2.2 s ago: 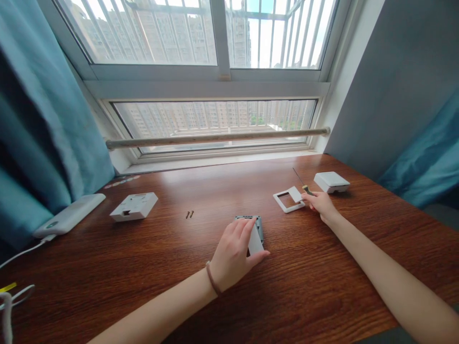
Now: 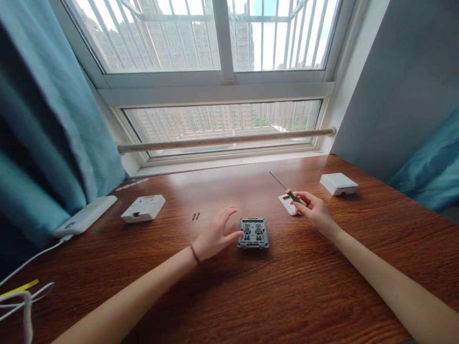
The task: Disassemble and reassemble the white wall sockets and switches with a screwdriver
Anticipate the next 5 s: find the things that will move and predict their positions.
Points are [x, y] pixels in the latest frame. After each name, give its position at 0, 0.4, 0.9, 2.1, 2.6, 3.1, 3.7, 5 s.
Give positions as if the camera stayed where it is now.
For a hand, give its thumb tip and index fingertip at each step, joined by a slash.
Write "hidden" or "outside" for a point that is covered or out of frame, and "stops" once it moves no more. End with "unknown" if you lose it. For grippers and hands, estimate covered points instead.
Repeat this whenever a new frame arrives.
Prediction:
yellow and grey screwdriver: [290, 193] [284, 219] [272, 223] [294, 212] [292, 216] [289, 217] [288, 216] [275, 224]
grey switch mechanism plate: [253, 233] [253, 233] [247, 236] [270, 210] [266, 215] [262, 220] [261, 222] [257, 236]
white switch back box: [143, 208] [143, 208] [146, 208] [254, 231] [254, 238] [257, 246] [259, 245] [260, 254]
left hand: [240, 232]/[240, 211] [179, 209]/[174, 198] [160, 211]/[135, 207] [235, 221]/[248, 217] [255, 255]/[247, 217] [262, 266]/[248, 223] [261, 259]/[242, 214] [255, 258]/[248, 220]
right hand: [294, 203]/[293, 196] [279, 225]/[288, 235] [262, 235]/[272, 237] [282, 215]/[288, 214] [278, 219]/[284, 216] [275, 222]/[280, 219] [274, 222]/[279, 219] [270, 231]/[264, 220]

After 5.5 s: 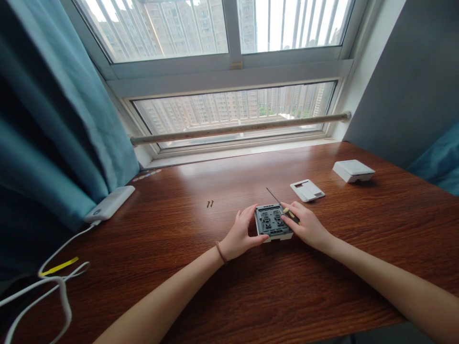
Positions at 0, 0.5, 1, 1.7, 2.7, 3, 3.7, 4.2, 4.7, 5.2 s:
yellow and grey screwdriver: [287, 211] [286, 212] [300, 203] [302, 188] [318, 179] [326, 178] [319, 185] [310, 178] [288, 174] [288, 175]
small dark screw: [212, 204] [212, 204] [212, 204] [212, 204] [276, 202] [284, 202] [281, 204] [282, 205] [282, 211] [285, 213]
left hand: [268, 237]/[261, 205] [265, 237]/[260, 205] [272, 242]/[264, 208] [206, 202]/[205, 204] [273, 204]/[273, 203] [284, 207]/[284, 207] [280, 208]/[281, 208] [283, 209]/[283, 210] [283, 212]/[282, 210] [285, 213]/[284, 212]
right hand: [283, 216]/[277, 204] [283, 217]/[279, 205] [298, 198]/[293, 188] [305, 198]/[299, 179] [319, 178]/[319, 178] [324, 179]/[327, 178] [316, 188]/[320, 182] [306, 189]/[308, 182] [284, 182]/[288, 179] [285, 184]/[291, 182]

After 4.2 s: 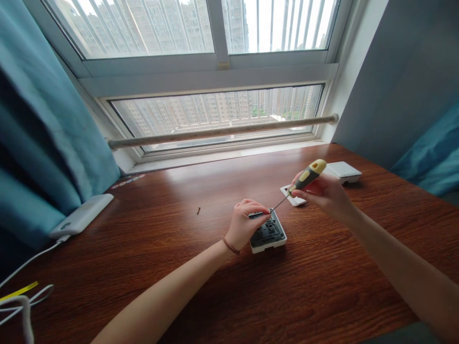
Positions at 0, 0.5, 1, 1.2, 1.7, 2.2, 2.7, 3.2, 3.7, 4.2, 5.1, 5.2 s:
yellow and grey screwdriver: [298, 184] [275, 180] [275, 182] [274, 183] [283, 186] [288, 187] [283, 188] stops
small dark screw: [270, 212] [271, 218] [274, 219] [274, 221] hidden hidden hidden hidden hidden hidden hidden hidden
left hand: [271, 216]/[271, 217] [272, 218]/[271, 216] [274, 219]/[273, 218] [274, 220]/[273, 220] [277, 225]/[274, 212] [273, 248]/[265, 207] [271, 247]/[262, 212] [270, 249]/[262, 212] [265, 252]/[263, 210] [266, 252]/[258, 211] [266, 246]/[259, 215] [267, 247]/[260, 216]
right hand: [293, 196]/[295, 188] [271, 188]/[275, 185] [272, 190]/[278, 188] [272, 191]/[278, 190] [277, 196]/[283, 191] [283, 198]/[284, 189] [276, 196]/[283, 188] [278, 196]/[279, 185] [277, 199]/[282, 190] [275, 200]/[281, 192] [277, 203]/[279, 193] [280, 204]/[280, 196]

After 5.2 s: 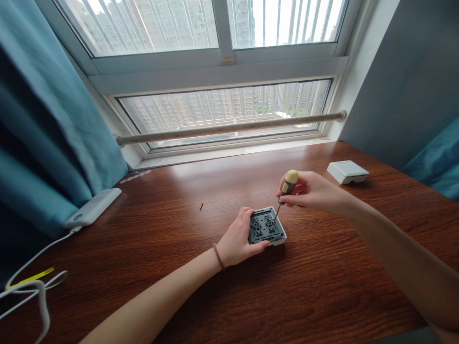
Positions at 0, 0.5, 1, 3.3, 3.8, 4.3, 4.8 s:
yellow and grey screwdriver: [286, 190] [284, 189] [283, 193] [320, 164] [300, 178] [294, 183] [292, 185]
right hand: [282, 203]/[282, 195] [278, 200]/[285, 192] [276, 203]/[283, 195] [308, 170]/[312, 168] [291, 187]/[296, 184] [287, 190]/[292, 188] [286, 192]/[290, 190]

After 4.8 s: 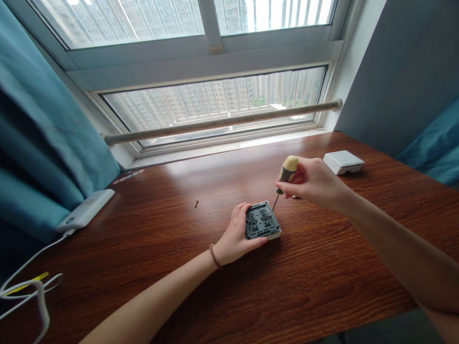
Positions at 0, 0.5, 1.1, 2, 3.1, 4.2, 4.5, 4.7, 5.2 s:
yellow and grey screwdriver: [284, 178] [280, 181] [281, 181] [277, 182] [274, 187] [277, 184] [276, 179] stops
left hand: [266, 240]/[257, 206] [266, 240]/[257, 206] [265, 239]/[257, 206] [265, 239]/[264, 211] stops
right hand: [278, 186]/[282, 183] [276, 190]/[279, 187] [280, 193]/[277, 183] [277, 191]/[274, 177] [267, 193]/[271, 190] [271, 195]/[274, 185] [266, 189]/[274, 182] [269, 195]/[270, 181] [266, 186]/[274, 180]

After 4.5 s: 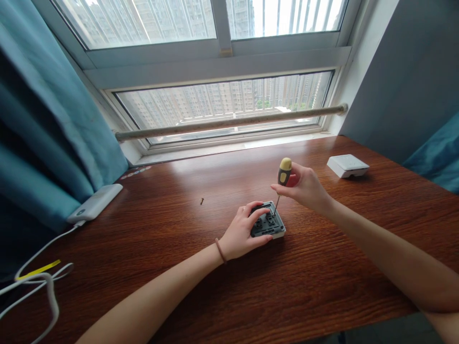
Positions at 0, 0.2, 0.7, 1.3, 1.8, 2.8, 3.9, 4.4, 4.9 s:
right hand: [272, 188]/[280, 181] [276, 193]/[277, 180] [272, 185]/[281, 180] [273, 185]/[280, 182] [278, 195]/[282, 189] [274, 183]/[280, 178] [275, 192]/[281, 189] [282, 187]/[279, 173] [285, 192]/[277, 176]

